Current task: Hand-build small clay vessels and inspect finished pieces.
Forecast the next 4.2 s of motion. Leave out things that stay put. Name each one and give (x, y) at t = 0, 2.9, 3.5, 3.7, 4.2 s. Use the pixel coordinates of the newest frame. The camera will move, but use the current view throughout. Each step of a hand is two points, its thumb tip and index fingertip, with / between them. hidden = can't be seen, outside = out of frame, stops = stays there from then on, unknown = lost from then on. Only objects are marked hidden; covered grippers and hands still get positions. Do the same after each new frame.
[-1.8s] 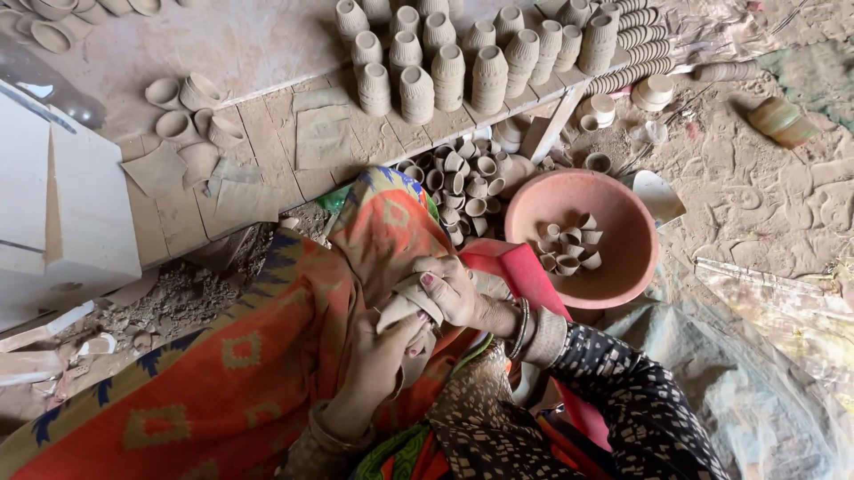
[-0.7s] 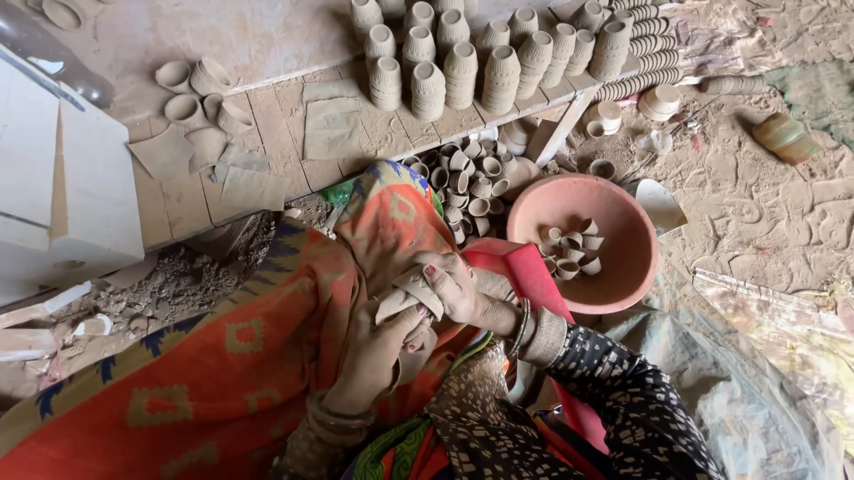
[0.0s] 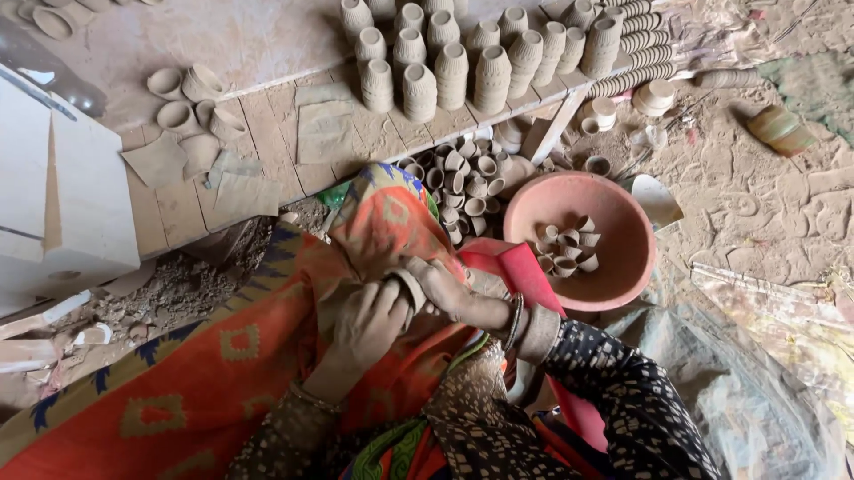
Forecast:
small ribbed clay cup: (407, 287) (390, 276) (447, 241) (441, 250) (434, 256)
piece of sandpaper: (392, 293) (382, 251) (344, 277) (349, 277) (419, 273)
left hand: (407, 311)/(401, 306) (355, 267)/(373, 247) (332, 287)/(341, 265) (406, 296)/(400, 265) (430, 292)/(429, 270)
right hand: (410, 273)/(405, 295) (400, 294)/(385, 285) (451, 210)/(417, 234) (443, 219)/(417, 234) (437, 227)/(423, 240)

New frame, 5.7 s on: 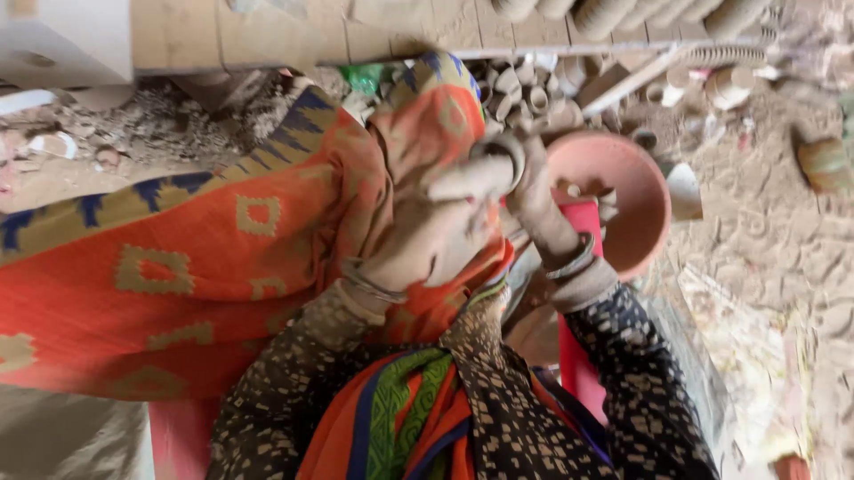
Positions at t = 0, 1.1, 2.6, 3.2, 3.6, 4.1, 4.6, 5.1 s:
small ribbed clay cup: (499, 163) (453, 179) (459, 184) (460, 177) (461, 180) (467, 171) (461, 183) (453, 184)
piece of sandpaper: (470, 183) (411, 196) (423, 207) (417, 200) (425, 179) (446, 191) (428, 188) (424, 190)
left hand: (472, 224)/(473, 229) (411, 187)/(427, 173) (414, 195)/(428, 173) (416, 197)/(426, 169) (441, 216)/(433, 167) (449, 207)/(442, 165) (441, 206)/(437, 168) (441, 213)/(430, 168)
right hand: (530, 132)/(488, 133) (487, 178)/(478, 169) (477, 199)/(460, 158) (477, 198)/(466, 165) (470, 205)/(464, 185) (469, 202)/(465, 189) (462, 208)/(458, 195) (452, 217)/(445, 206)

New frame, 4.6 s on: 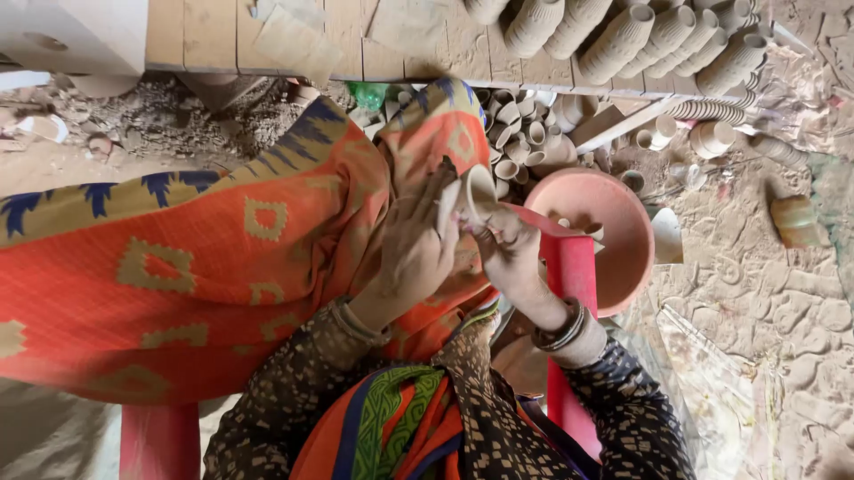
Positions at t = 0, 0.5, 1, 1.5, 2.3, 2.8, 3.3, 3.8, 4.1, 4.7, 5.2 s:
small ribbed clay cup: (475, 199) (467, 199) (480, 193) (476, 195) (480, 190) (471, 200) (451, 206) (462, 209) (479, 199) (475, 212) (459, 206)
piece of sandpaper: (447, 200) (443, 201) (461, 216) (401, 171) (448, 187) (449, 191) (414, 189) (425, 224) (434, 205) (460, 206) (427, 217)
left hand: (457, 219)/(458, 181) (458, 225)/(451, 180) (469, 237)/(461, 189) (396, 196)/(411, 154) (478, 228)/(476, 187) (460, 206)/(460, 169) (421, 192)/(432, 177) (425, 202)/(437, 191) (457, 236)/(457, 191) (465, 223)/(465, 182) (430, 198)/(444, 172)
right hand: (473, 223)/(471, 210) (462, 231)/(457, 220) (473, 221)/(469, 214) (495, 223)/(495, 203) (486, 217)/(484, 203) (479, 222)/(475, 207) (475, 233)/(469, 215) (469, 242)/(468, 220) (478, 228)/(479, 209) (472, 234)/(466, 224) (465, 240)/(465, 217)

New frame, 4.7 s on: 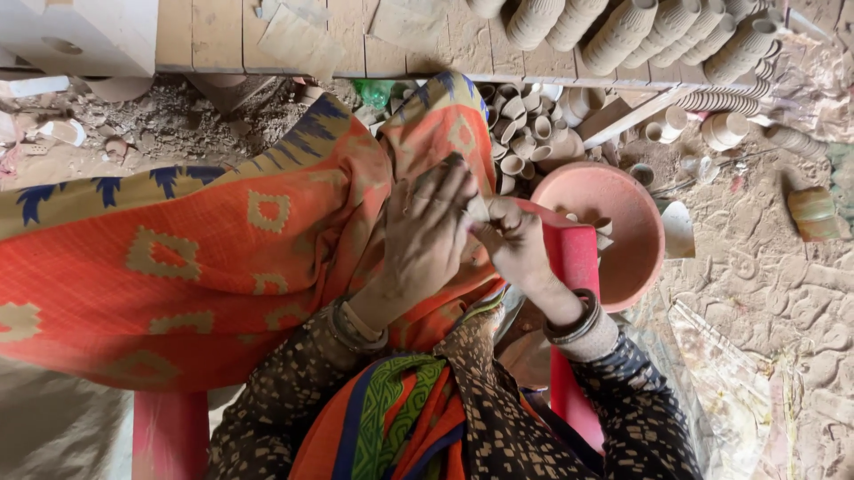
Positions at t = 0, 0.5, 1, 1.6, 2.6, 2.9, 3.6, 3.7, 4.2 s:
small ribbed clay cup: (476, 207) (460, 200) (476, 190) (464, 203) (443, 241) (475, 220) (438, 250) (447, 238) (436, 234)
piece of sandpaper: (460, 200) (427, 211) (434, 198) (447, 190) (435, 192) (457, 211) (428, 204) (428, 193) (430, 194)
left hand: (465, 217)/(466, 176) (430, 191)/(444, 166) (471, 243)/(475, 199) (460, 216)/(457, 176) (434, 214)/(437, 184) (459, 227)/(461, 196) (423, 209)/(437, 180) (434, 217)/(438, 181) (412, 196)/(441, 195)
right hand: (474, 229)/(467, 218) (466, 234)/(466, 211) (480, 219)/(477, 206) (465, 232)/(462, 217) (451, 258)/(437, 244) (465, 246)/(451, 229) (443, 269)/(429, 252) (447, 263)/(433, 242) (433, 267)/(431, 233)

